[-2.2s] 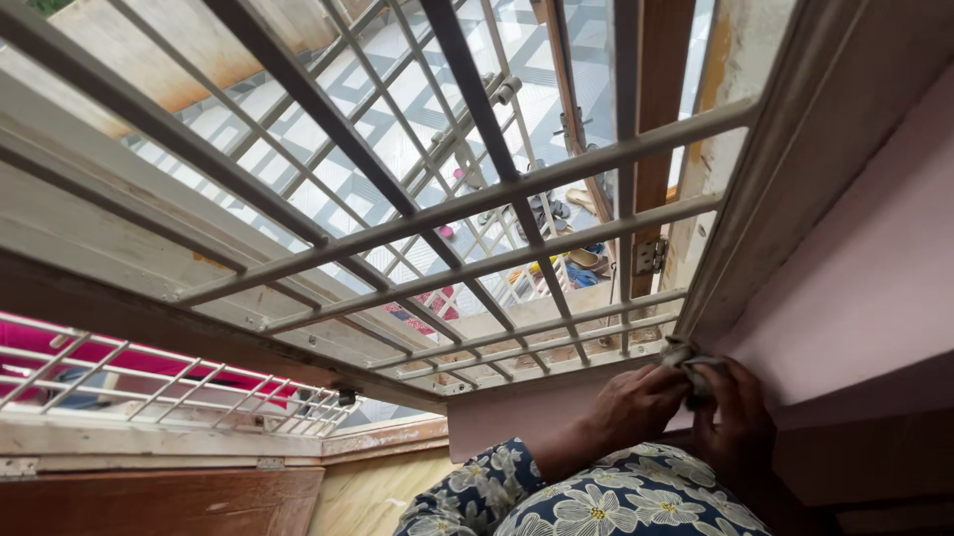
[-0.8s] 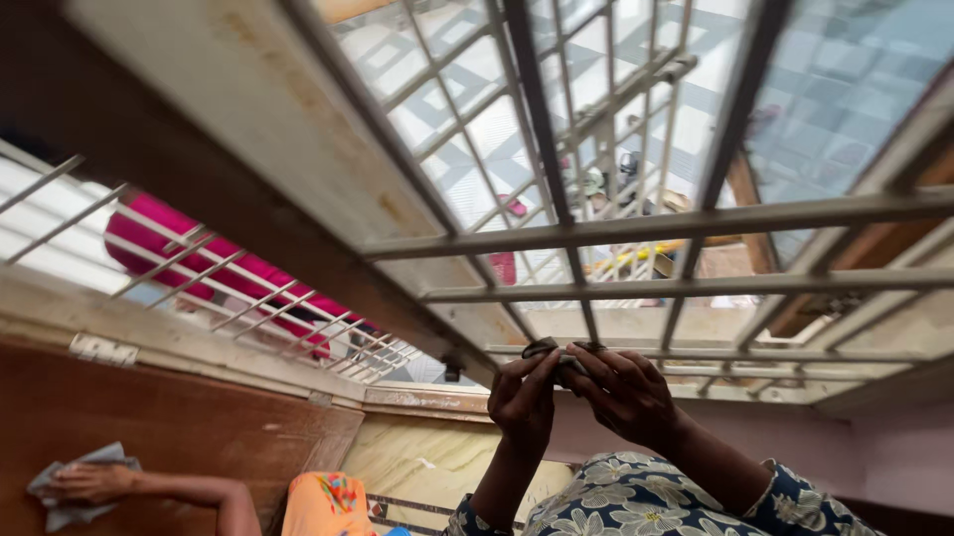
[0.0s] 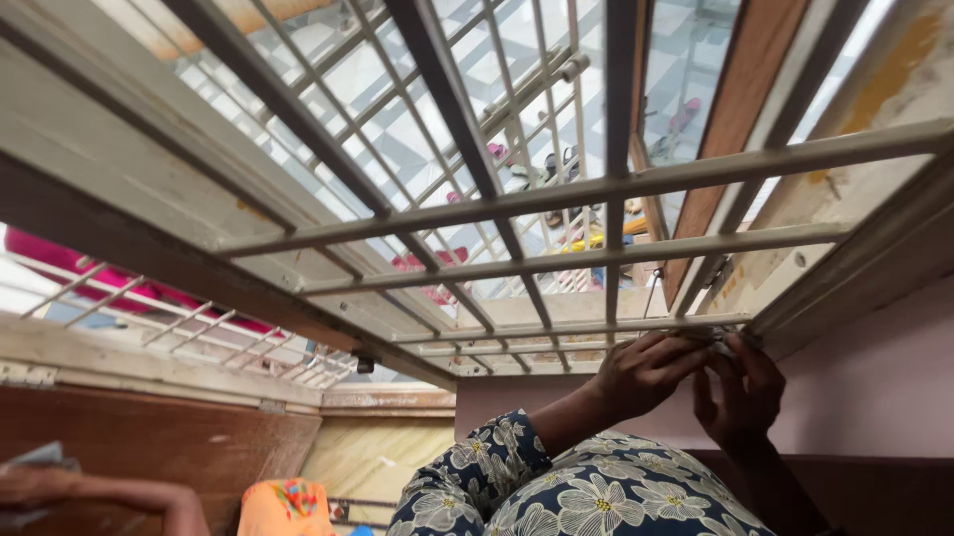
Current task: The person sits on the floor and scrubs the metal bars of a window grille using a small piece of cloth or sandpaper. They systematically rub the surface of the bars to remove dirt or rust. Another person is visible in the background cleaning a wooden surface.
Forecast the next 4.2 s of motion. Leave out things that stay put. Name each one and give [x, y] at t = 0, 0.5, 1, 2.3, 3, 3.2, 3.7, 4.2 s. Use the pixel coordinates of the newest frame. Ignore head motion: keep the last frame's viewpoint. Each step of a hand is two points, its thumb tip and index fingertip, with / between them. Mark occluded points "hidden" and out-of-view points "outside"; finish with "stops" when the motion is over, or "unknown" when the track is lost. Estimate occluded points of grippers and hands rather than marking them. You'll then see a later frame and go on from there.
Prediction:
small dark grey scrubbing cloth: [720, 344] [555, 354] [431, 356] [730, 357] [623, 331] [610, 325] [614, 329] [439, 341]
left hand: [691, 361]/[709, 349] [526, 367]/[531, 362] [414, 371]/[407, 359] [690, 372]/[703, 364] [483, 360]/[488, 348] [514, 369]/[505, 348] [586, 354]/[596, 338] [407, 354]/[415, 342]
right hand: [696, 364]/[713, 352] [569, 375]/[564, 365] [458, 378]/[434, 368] [733, 374]/[728, 371] [653, 337]/[654, 328] [626, 334]/[628, 325] [624, 348]/[631, 338] [472, 356]/[458, 342]

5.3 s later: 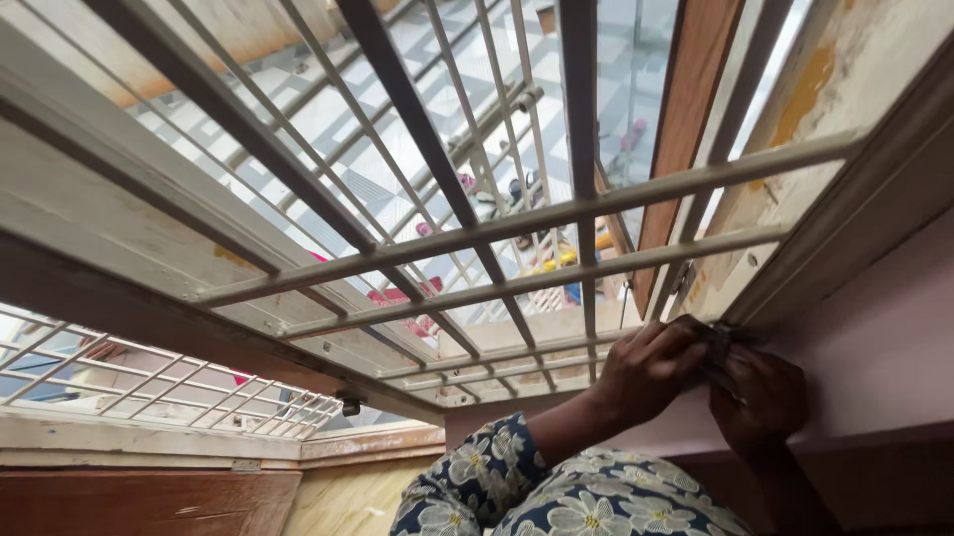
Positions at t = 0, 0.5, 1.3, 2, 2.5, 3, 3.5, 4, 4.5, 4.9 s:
small dark grey scrubbing cloth: [717, 350] [514, 306] [390, 350] [753, 293] [709, 358] [635, 390] [516, 410] [413, 395] [502, 381] [659, 353]
left hand: [699, 365]/[704, 348] [460, 337]/[467, 313] [354, 340]/[345, 336] [723, 330]/[739, 302] [673, 385]/[694, 365] [608, 418]/[627, 396] [496, 432]/[505, 416] [395, 425]/[388, 412] [478, 396]/[480, 385] [617, 378]/[638, 365]
right hand: [716, 359]/[726, 353] [541, 307]/[541, 282] [428, 344]/[418, 327] [735, 317]/[756, 290] [683, 383]/[706, 364] [652, 422]/[656, 403] [553, 427]/[541, 411] [451, 407]/[431, 399] [548, 390]/[542, 384] [691, 367]/[686, 355]

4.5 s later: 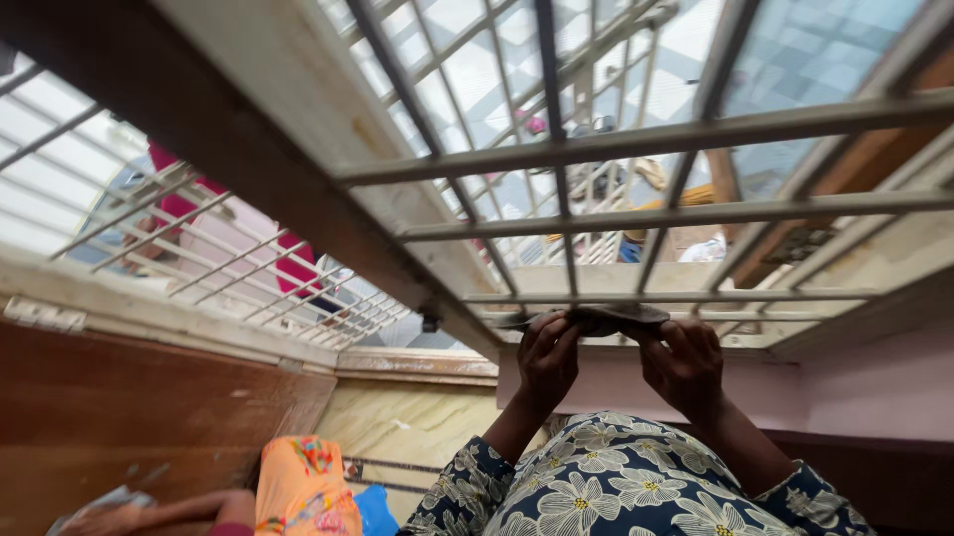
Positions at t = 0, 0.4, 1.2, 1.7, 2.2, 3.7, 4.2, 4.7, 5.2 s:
small dark grey scrubbing cloth: [601, 320] [782, 320] [608, 324] [496, 302] [604, 304] [776, 203] [480, 236] [495, 158] outside
left hand: [574, 331]/[581, 320] [727, 339]/[758, 329] [568, 344]/[583, 335] [461, 328]/[468, 315] [554, 312]/[568, 305] [703, 232]/[719, 212] [425, 280]/[435, 261] [429, 191]/[432, 164] [871, 130]/[953, 102]
right hand: [648, 338]/[643, 331] [815, 341]/[813, 328] [630, 341]/[633, 334] [551, 326]/[519, 319] [652, 322]/[631, 307] [791, 232]/[804, 200] [525, 256]/[517, 247] [562, 185]/[555, 173] outside

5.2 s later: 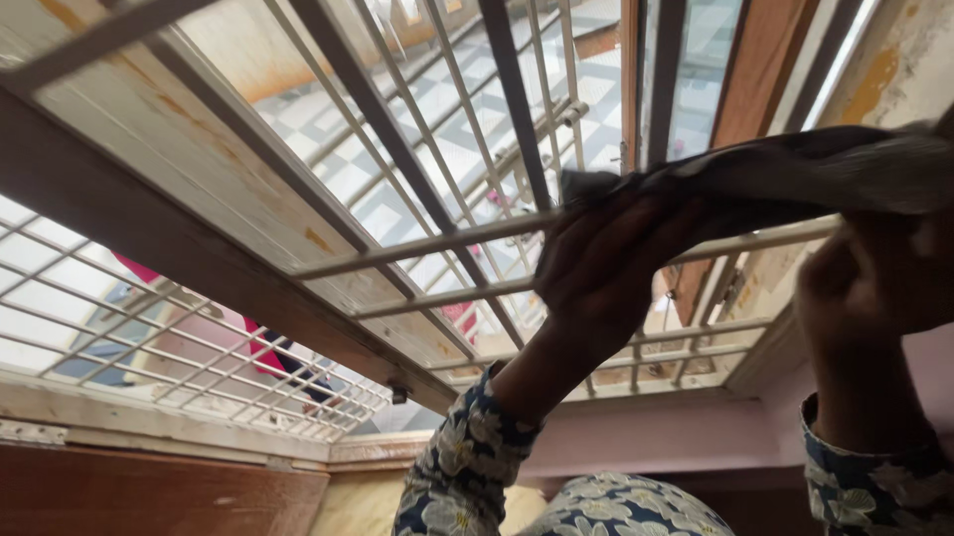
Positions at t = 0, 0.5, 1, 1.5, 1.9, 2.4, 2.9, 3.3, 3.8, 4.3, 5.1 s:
small dark grey scrubbing cloth: [760, 182] [767, 292] [721, 265] [712, 369] [660, 392] [661, 397] [655, 400] [662, 417] [625, 397] [613, 403] [591, 396]
left hand: [648, 231]/[686, 210] [713, 310]/[743, 291] [714, 305]/[705, 264] [690, 403]/[690, 390] [645, 387]/[639, 377] [642, 395]/[635, 380] [635, 390]/[630, 378] [647, 415]/[642, 397] [611, 387]/[602, 374] [604, 409]/[602, 388] [585, 404]/[575, 380]
right hand: [868, 204]/[828, 170] [783, 302]/[796, 270] [728, 294]/[737, 279] [712, 401]/[724, 395] [678, 394]/[678, 377] [666, 386]/[661, 380] [666, 390]/[659, 380] [674, 406]/[668, 389] [639, 404]/[630, 379] [627, 425]/[616, 392] [590, 409]/[590, 380]

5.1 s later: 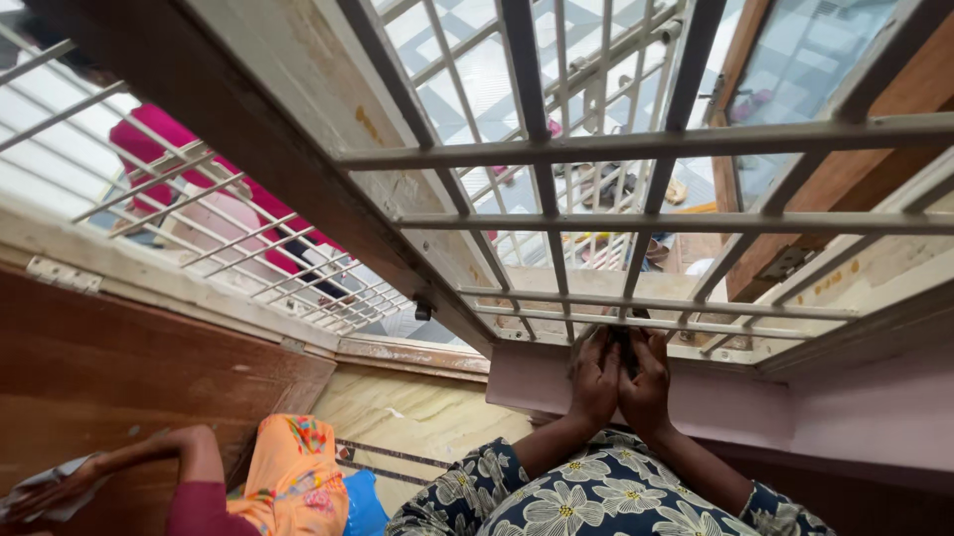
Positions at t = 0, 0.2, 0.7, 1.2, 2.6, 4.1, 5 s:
small dark grey scrubbing cloth: [622, 339] [612, 343] [625, 334] [620, 345] [570, 348] [553, 347] [555, 353]
left hand: [613, 346]/[608, 321] [614, 349]/[608, 328] [631, 377]/[608, 325] [641, 383]/[605, 328] [586, 367]/[555, 322] [546, 373]/[535, 349] [528, 327]/[518, 313]
right hand: [617, 352]/[624, 324] [611, 355]/[622, 327] [606, 379]/[623, 334] [598, 398]/[625, 337] [572, 374]/[578, 329] [589, 373]/[581, 345] [569, 369]/[578, 319]

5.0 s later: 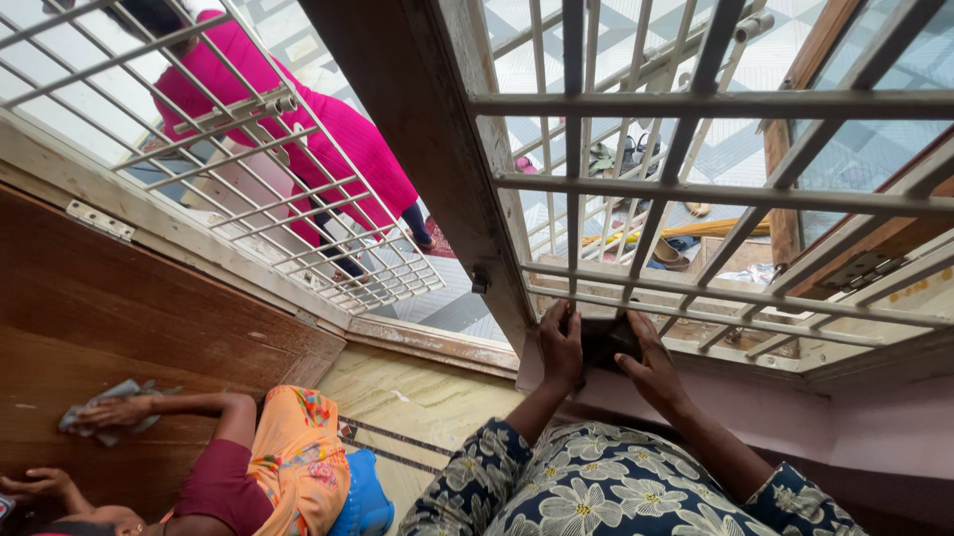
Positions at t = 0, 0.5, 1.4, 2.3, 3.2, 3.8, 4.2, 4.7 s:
small dark grey scrubbing cloth: [602, 341] [592, 350] [583, 270] [874, 343] [633, 287] [570, 300] [715, 325] [872, 349]
left hand: [577, 312]/[566, 298] [572, 333]/[558, 318] [570, 276]/[566, 250] [843, 334]/[890, 320] [615, 307]/[628, 294] [556, 305]/[562, 301] [689, 339]/[701, 324] [838, 377]/[864, 364]
right hand: [617, 358]/[630, 310] [633, 360]/[623, 328] [614, 301]/[604, 273] [887, 350]/[897, 342] [653, 306]/[644, 289] [593, 324]/[578, 303] [726, 345]/[718, 323] [877, 367]/[883, 350]

